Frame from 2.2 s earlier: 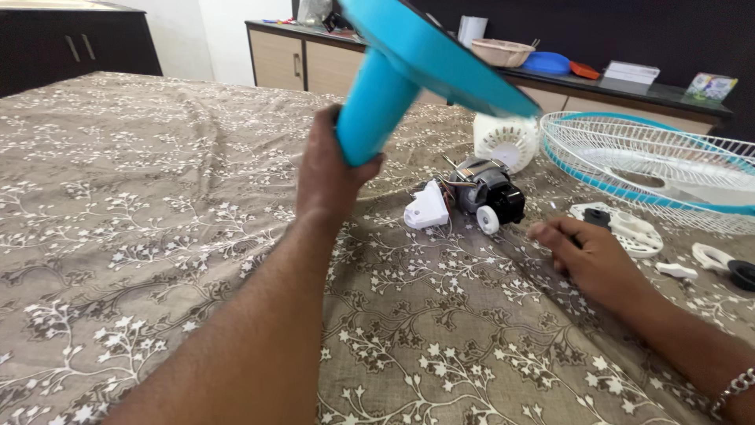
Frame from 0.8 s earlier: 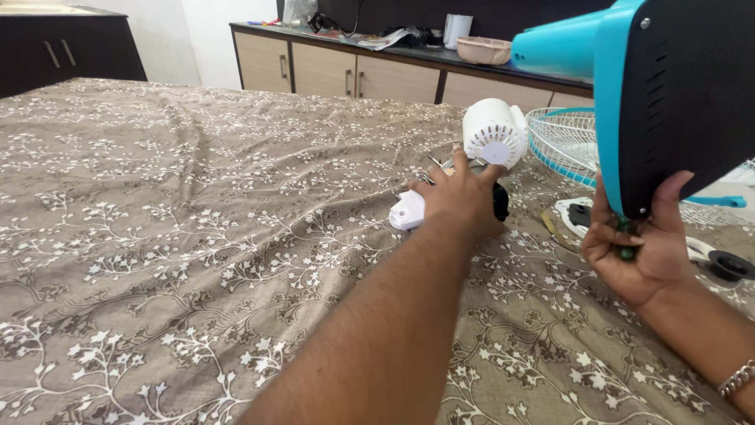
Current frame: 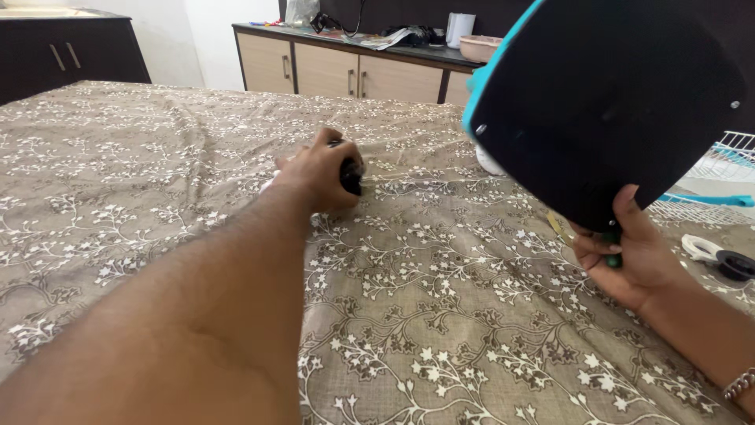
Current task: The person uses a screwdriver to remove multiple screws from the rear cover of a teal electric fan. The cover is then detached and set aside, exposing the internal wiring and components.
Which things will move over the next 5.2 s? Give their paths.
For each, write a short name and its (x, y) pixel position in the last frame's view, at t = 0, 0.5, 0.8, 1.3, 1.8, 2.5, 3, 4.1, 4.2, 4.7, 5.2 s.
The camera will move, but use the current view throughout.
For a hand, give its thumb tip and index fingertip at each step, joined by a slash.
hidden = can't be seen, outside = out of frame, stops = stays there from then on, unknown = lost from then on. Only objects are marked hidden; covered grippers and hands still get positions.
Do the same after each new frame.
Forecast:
teal fan base with black bottom cover: (602, 106) (544, 131) (516, 159) (469, 148) (487, 155) (468, 107) (480, 122) (483, 127) stops
fan motor with white bracket: (328, 172) (306, 175) stops
green-handled screwdriver: (612, 253) (598, 256) (597, 233) (596, 198) (522, 221) (542, 216) (526, 228) stops
left hand: (359, 207)/(363, 162) (389, 97)/(406, 113) (457, 173)/(436, 161) (448, 169)/(416, 186) (485, 173)/(442, 185) (461, 171)/(448, 172) (456, 176)/(445, 176) (455, 173)/(448, 184) stops
right hand: (637, 189)/(600, 210) (602, 184)/(582, 214) (591, 190)/(564, 208) (589, 208)/(595, 186) (542, 225)/(533, 240) (534, 209)/(538, 215) (511, 230)/(515, 221) (513, 235)/(513, 223) (514, 234)/(514, 223) (512, 240)/(517, 229) (507, 241)/(512, 229)

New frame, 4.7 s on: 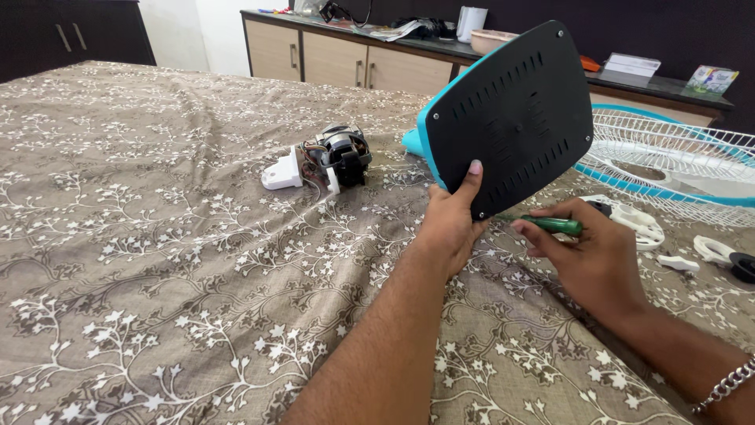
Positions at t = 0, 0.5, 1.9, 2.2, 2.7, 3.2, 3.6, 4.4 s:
teal fan base with black bottom cover: (503, 120) (502, 124) (509, 124) (509, 127) (512, 128) (506, 132) (507, 137) (515, 142)
green-handled screwdriver: (543, 223) (540, 225) (533, 221) (532, 219) (522, 222) (518, 251) (522, 261) (571, 190)
right hand: (528, 233)/(533, 223) (523, 234)/(529, 223) (532, 232)/(529, 205) (539, 229)/(537, 206) (533, 228)/(523, 219) (505, 236)/(506, 230) (517, 278)/(495, 254) (579, 194)/(590, 181)

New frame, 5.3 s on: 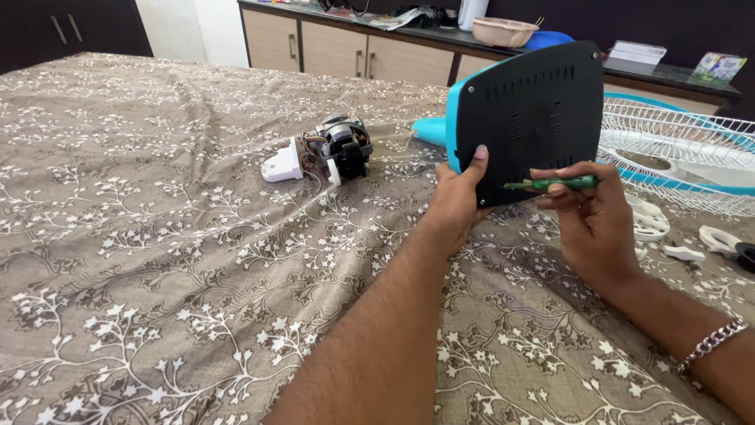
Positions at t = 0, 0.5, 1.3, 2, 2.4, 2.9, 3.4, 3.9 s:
teal fan base with black bottom cover: (524, 124) (512, 104) (515, 110) stops
green-handled screwdriver: (552, 184) (553, 189) (544, 200) (545, 210) (531, 210) (523, 208) stops
left hand: (482, 146)/(467, 158) (461, 134)/(443, 145) (471, 145)/(465, 162) stops
right hand: (555, 189)/(564, 175) (548, 202)/(562, 183) (539, 211)/(546, 195) (534, 218)/(546, 202) (531, 221)/(532, 201) (519, 235)/(530, 215) (518, 232)/(519, 216) (524, 229)/(521, 216)

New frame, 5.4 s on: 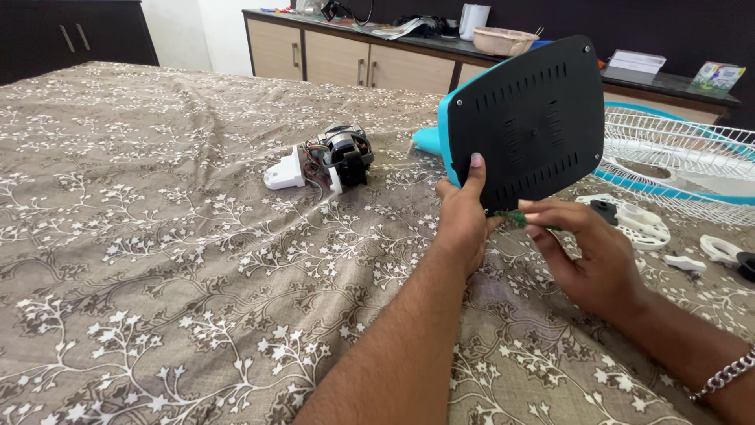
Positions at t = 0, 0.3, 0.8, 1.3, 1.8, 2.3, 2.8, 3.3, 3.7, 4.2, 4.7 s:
teal fan base with black bottom cover: (520, 124) (520, 125) (521, 125) (521, 127) (522, 129) (540, 139) (549, 140) (551, 147) (519, 135) (509, 106) (464, 113)
green-handled screwdriver: (519, 216) (521, 220) (518, 218) (514, 220) (575, 212) (562, 221) (538, 225) (538, 224) (589, 203) (591, 203) (579, 211)
small silver screw: hidden hidden hidden hidden hidden hidden hidden hidden hidden (569, 185) (524, 185)
left hand: (473, 156)/(465, 173) (473, 157)/(465, 174) (474, 158)/(464, 175) (474, 158)/(465, 174) (496, 159)/(474, 171) (515, 167)/(488, 179) (518, 169)/(489, 180) (524, 170)/(492, 180) (473, 151)/(462, 156) (472, 151)/(440, 152) (484, 163)/(428, 152)
right hand: (533, 237)/(535, 220) (526, 236)/(526, 228) (526, 240)/(519, 215) (530, 243)/(528, 228) (529, 220)/(549, 217) (521, 229)/(524, 221) (515, 239)/(522, 220) (517, 239)/(527, 224) (549, 209)/(567, 208) (563, 186)/(570, 192) (593, 178)/(572, 196)

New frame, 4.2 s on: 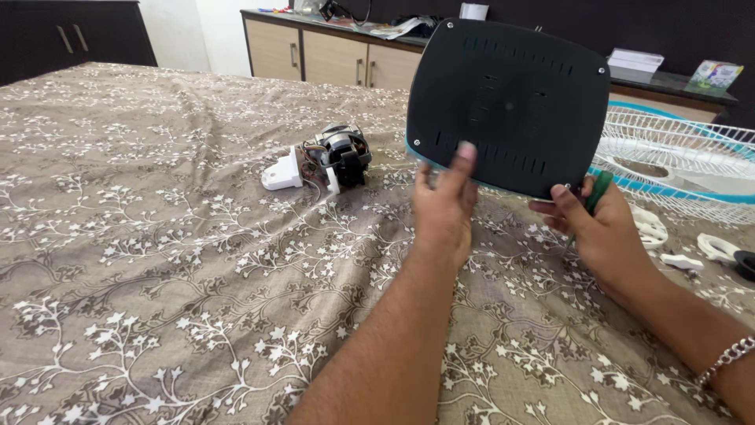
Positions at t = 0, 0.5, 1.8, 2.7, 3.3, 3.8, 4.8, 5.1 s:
teal fan base with black bottom cover: (507, 109) (463, 115) (459, 110) (483, 108) (468, 112) (471, 113) (493, 103) (481, 105)
green-handled screwdriver: (590, 204) (577, 212) (539, 224) (542, 225) (542, 224) (544, 225) (544, 228) (532, 212)
small silver screw: (567, 187) (523, 187) (505, 194) (511, 198) (510, 195) (513, 198) stops
left hand: (471, 153)/(440, 154) (483, 165)/(428, 154) (501, 181)/(469, 163) (512, 186)/(475, 162) (509, 184)/(479, 166) (509, 186)/(480, 170) (520, 188)/(492, 168) (517, 187)/(487, 168)
right hand: (562, 187)/(569, 193) (591, 179)/(571, 198) (542, 213)/(539, 229) (544, 213)/(538, 225) (546, 215)/(546, 225) (544, 214)/(544, 226) (542, 212)/(525, 225) (536, 209)/(531, 222)

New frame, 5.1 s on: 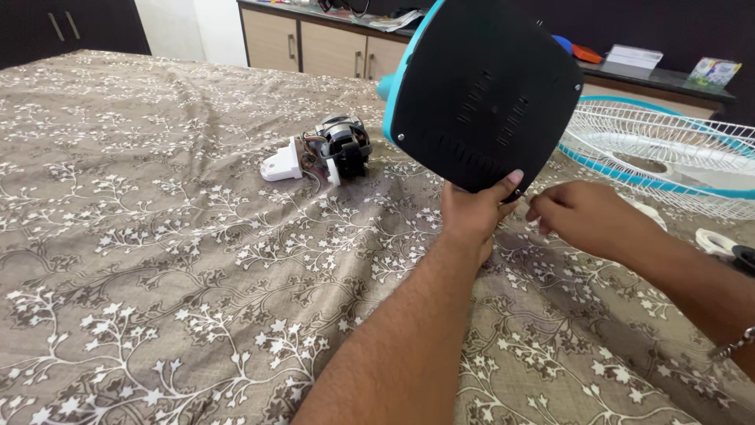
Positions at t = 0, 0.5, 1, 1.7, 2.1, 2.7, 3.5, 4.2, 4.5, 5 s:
teal fan base with black bottom cover: (484, 94) (477, 96) (479, 96) (478, 96) (499, 97) (496, 102) (487, 107) (497, 113) (501, 122) (469, 137)
green-handled screwdriver: (533, 204) (538, 197) (544, 201) (552, 194) (559, 188) (556, 184) (562, 176) (580, 181) (593, 216) (604, 199)
small silver screw: (518, 192) (515, 193) (518, 190) (520, 191) (528, 196) (526, 196) (522, 197) (552, 214) (566, 253) hidden
left hand: (519, 178)/(489, 159) (518, 178)/(484, 160) (517, 177)/(481, 164) (519, 175)/(483, 158) (529, 177)/(503, 168) (523, 170)/(502, 164) (519, 173)/(491, 165) (506, 162)/(470, 163) (494, 152)/(476, 164) (432, 131)/(381, 140)
right hand: (537, 201)/(532, 214) (538, 206)/(545, 204) (539, 209)/(545, 216) (539, 206)/(549, 192) (535, 187)/(537, 218) (532, 196)/(538, 218) (530, 205)/(547, 205) (553, 217)/(558, 214) (575, 254)/(574, 252) (578, 203)/(571, 223)

